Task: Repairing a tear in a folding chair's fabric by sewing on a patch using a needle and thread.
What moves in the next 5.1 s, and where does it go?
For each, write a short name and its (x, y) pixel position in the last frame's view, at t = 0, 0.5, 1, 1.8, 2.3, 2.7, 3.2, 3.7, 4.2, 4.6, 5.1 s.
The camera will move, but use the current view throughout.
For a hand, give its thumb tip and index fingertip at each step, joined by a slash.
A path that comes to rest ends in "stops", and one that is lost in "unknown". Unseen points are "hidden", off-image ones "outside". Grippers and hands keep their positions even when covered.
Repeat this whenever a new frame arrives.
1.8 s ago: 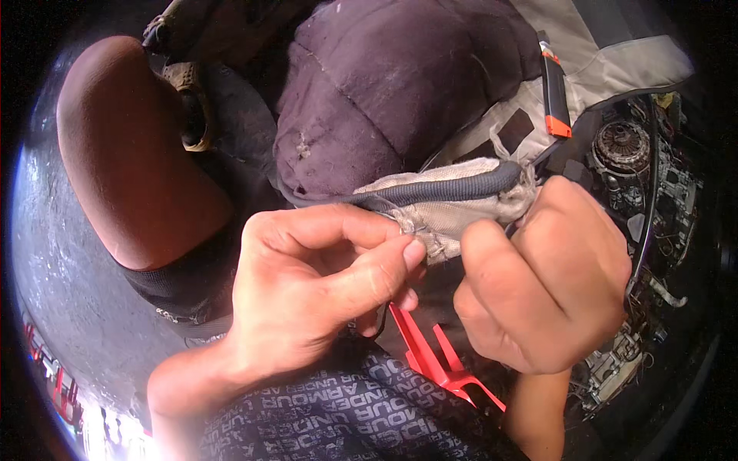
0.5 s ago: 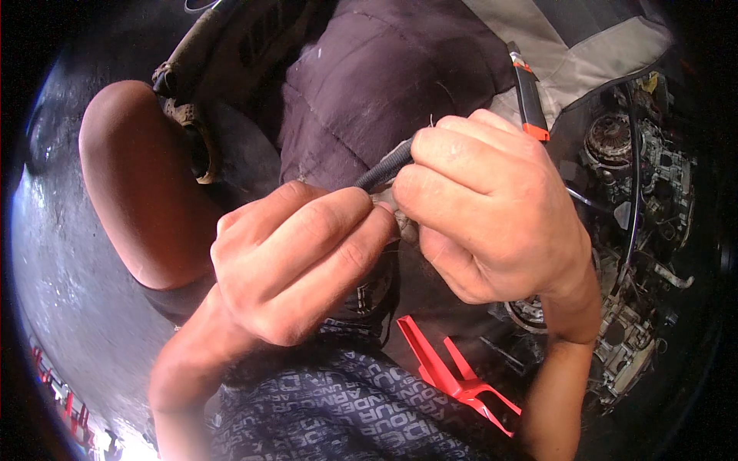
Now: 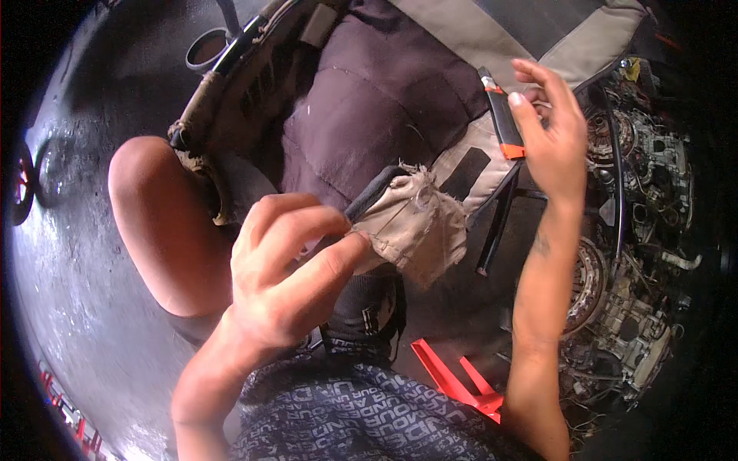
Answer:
orange and black utility knife: (503, 116) (526, 140) (442, 152) (396, 196) (514, 81) (514, 116) stops
beige fabric patch with dark trim: (413, 225) (419, 224) (417, 224) (407, 237) (426, 228) (424, 222) (415, 230) (404, 215) (420, 226) (424, 222) (421, 240)
needle with white thread: hidden hidden hidden hidden hidden hidden hidden (410, 224) (406, 185) (413, 186) (435, 197)
left hand: (347, 260)/(356, 236) (345, 261)/(364, 235) (359, 260)/(377, 237) (381, 254)/(385, 236) (367, 247)/(376, 231) (370, 243)/(378, 230) (378, 237)/(386, 227) (375, 222)/(381, 206) (375, 225)/(384, 209) (376, 223)/(384, 207) (390, 225)/(386, 213)
right hand: (511, 103)/(519, 69) (523, 145)/(513, 106) (458, 208)/(448, 133) (393, 213)/(408, 171) (505, 91)/(514, 74) (475, 140)/(483, 115) (414, 197)/(419, 194) (433, 221)/(434, 187) (420, 178)/(421, 179) (432, 160)/(425, 164) (440, 213)/(415, 183)

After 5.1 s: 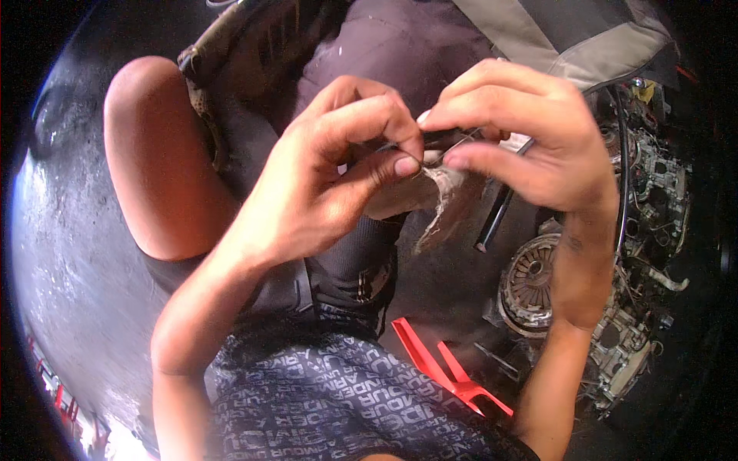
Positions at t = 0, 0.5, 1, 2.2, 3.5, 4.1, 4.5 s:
beige fabric patch with dark trim: (438, 187) (424, 166) (414, 169) (414, 168) (424, 167) stops
needle with white thread: (459, 143) (422, 125) (408, 131) (425, 132) (425, 142) (432, 137) (426, 142)
left hand: (406, 170)/(403, 156) (398, 177)/(400, 113) (400, 175)/(413, 121) (395, 183)/(411, 120) (389, 163)/(399, 120) (395, 165)/(396, 120) (389, 159)/(393, 124)
right hand: (461, 162)/(441, 123) (475, 121)/(453, 117) (464, 134)/(444, 131) (445, 120)/(432, 117) (452, 125)/(438, 127) (463, 118)/(439, 120) (450, 123)/(438, 126)

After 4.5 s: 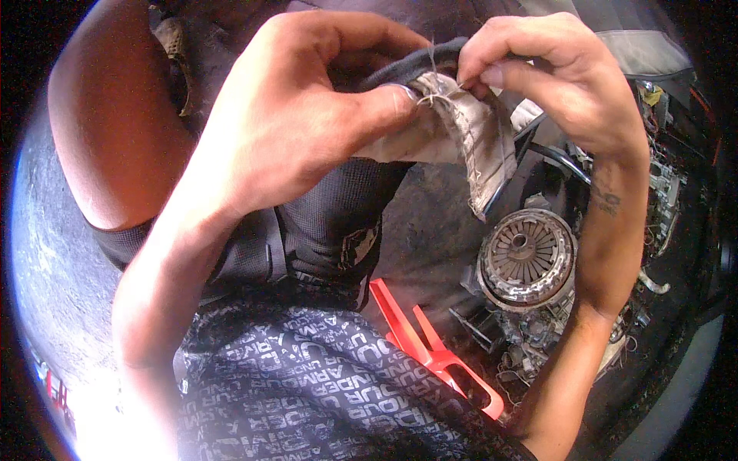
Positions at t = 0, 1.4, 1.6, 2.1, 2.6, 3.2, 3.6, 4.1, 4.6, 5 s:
orange and black utility knife: hidden (525, 56) (540, 55) (424, 75) (413, 84) (471, 45) (502, 57) (520, 56) (522, 45) (524, 44)
beige fabric patch with dark trim: (452, 121) (453, 119) (450, 120) (416, 120) (403, 124) (446, 110) (437, 110) (451, 110) (443, 100) (429, 66)
left hand: (410, 104)/(413, 62) (382, 109)/(390, 77) (380, 109)/(387, 78) (386, 106)/(386, 88) (393, 99)/(394, 93) (395, 92)/(399, 78) (376, 93)/(383, 77) (381, 88)/(390, 70) (422, 87)/(420, 63) (421, 64)/(421, 48)
right hand: (490, 75)/(474, 74) (532, 48)/(547, 38) (547, 46)/(554, 37) (488, 90)/(508, 40) (474, 91)/(489, 45) (508, 42)/(511, 29) (564, 56)/(546, 36) (558, 76)/(574, 39) (561, 72)/(557, 46) (562, 48)/(554, 24)

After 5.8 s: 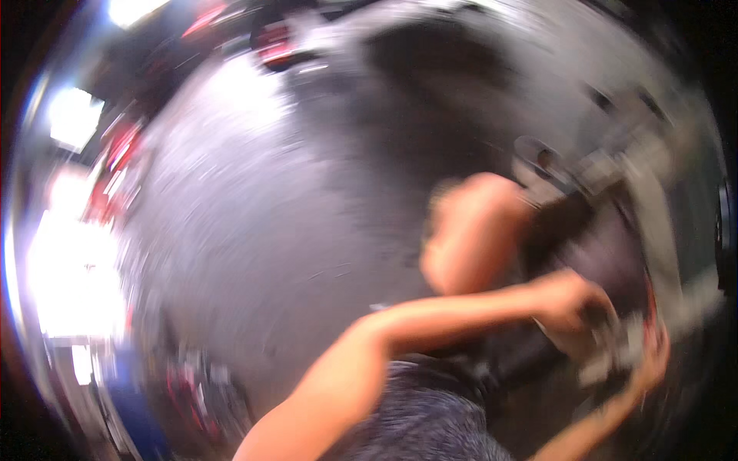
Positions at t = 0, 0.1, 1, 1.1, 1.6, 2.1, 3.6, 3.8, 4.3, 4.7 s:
beige fabric patch with dark trim: (600, 346) (590, 333) (576, 334) (575, 335) (593, 348) (590, 346) (592, 350) (594, 344) stops
needle with white thread: hidden hidden (581, 325) (579, 325) (577, 338) (572, 338) (569, 343) (565, 341) (547, 379) (544, 377)
left hand: (579, 333)/(605, 312) (570, 325)/(594, 300) (568, 323)/(589, 301) (568, 321)/(589, 300) (573, 329)/(581, 317) (587, 315)/(578, 315) (587, 319)/(575, 326) (586, 311)/(575, 319) (594, 305)/(583, 314) (596, 307)/(586, 315)
right hand: (648, 330)/(652, 316) (626, 336)/(631, 324) (596, 327)/(591, 330) (590, 326)/(586, 329) (567, 346)/(573, 350) (566, 347)/(566, 352) (561, 355)/(562, 359) (557, 350)/(560, 355) (517, 416)/(536, 395) (550, 378)/(566, 376)

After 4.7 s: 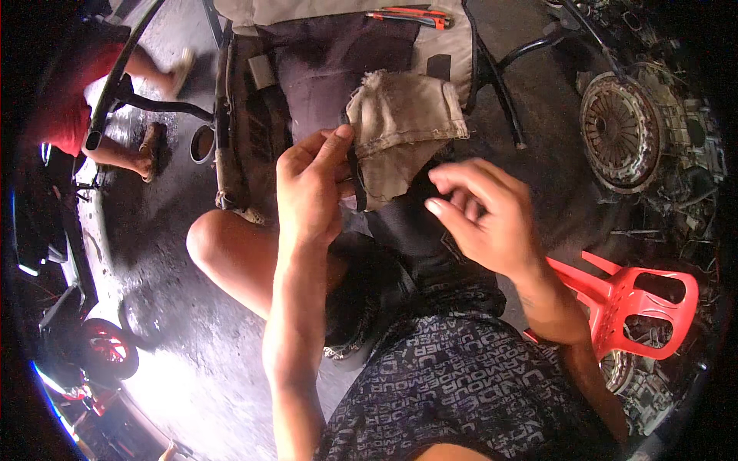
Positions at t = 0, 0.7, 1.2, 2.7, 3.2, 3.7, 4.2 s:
needle with white thread: (430, 216) (430, 212) (461, 226) (490, 240) (505, 236) (536, 228) (514, 227)
left hand: (345, 128)/(358, 141) (333, 123)/(347, 136) (343, 119)/(339, 119) (349, 98)/(355, 112) (351, 97)/(357, 111) (376, 116)/(358, 147) (363, 111)/(354, 142)
right hand: (435, 207)/(440, 182) (482, 278)/(478, 269) (539, 320)/(533, 305) (622, 348)/(617, 347) (677, 386)/(666, 391) unknown

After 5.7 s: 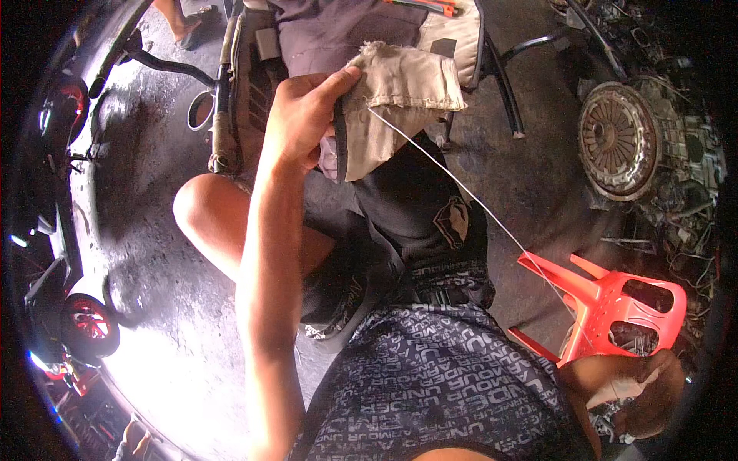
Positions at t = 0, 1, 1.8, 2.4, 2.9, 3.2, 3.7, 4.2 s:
beige fabric patch with dark trim: (395, 99) (394, 111) (398, 110) (407, 80) (398, 102) stops
needle with white thread: (496, 220) (514, 229) (446, 174) (449, 132) (432, 123) (429, 128) (423, 132) hidden
left hand: (351, 70)/(356, 90) (364, 142)/(348, 119) (357, 126)/(346, 104) (346, 111)/(334, 79) (358, 127)/(335, 72) (360, 124)/(335, 73) (364, 120)/(338, 70) (358, 158)/(336, 152)
right hand: (649, 412)/(642, 415) (578, 211)/(566, 222) (444, 134)/(449, 141) (480, 71)/(485, 88) (436, 5)/(424, 30) outside/(424, 24) outside/(417, 14) (543, 296)/(539, 291)

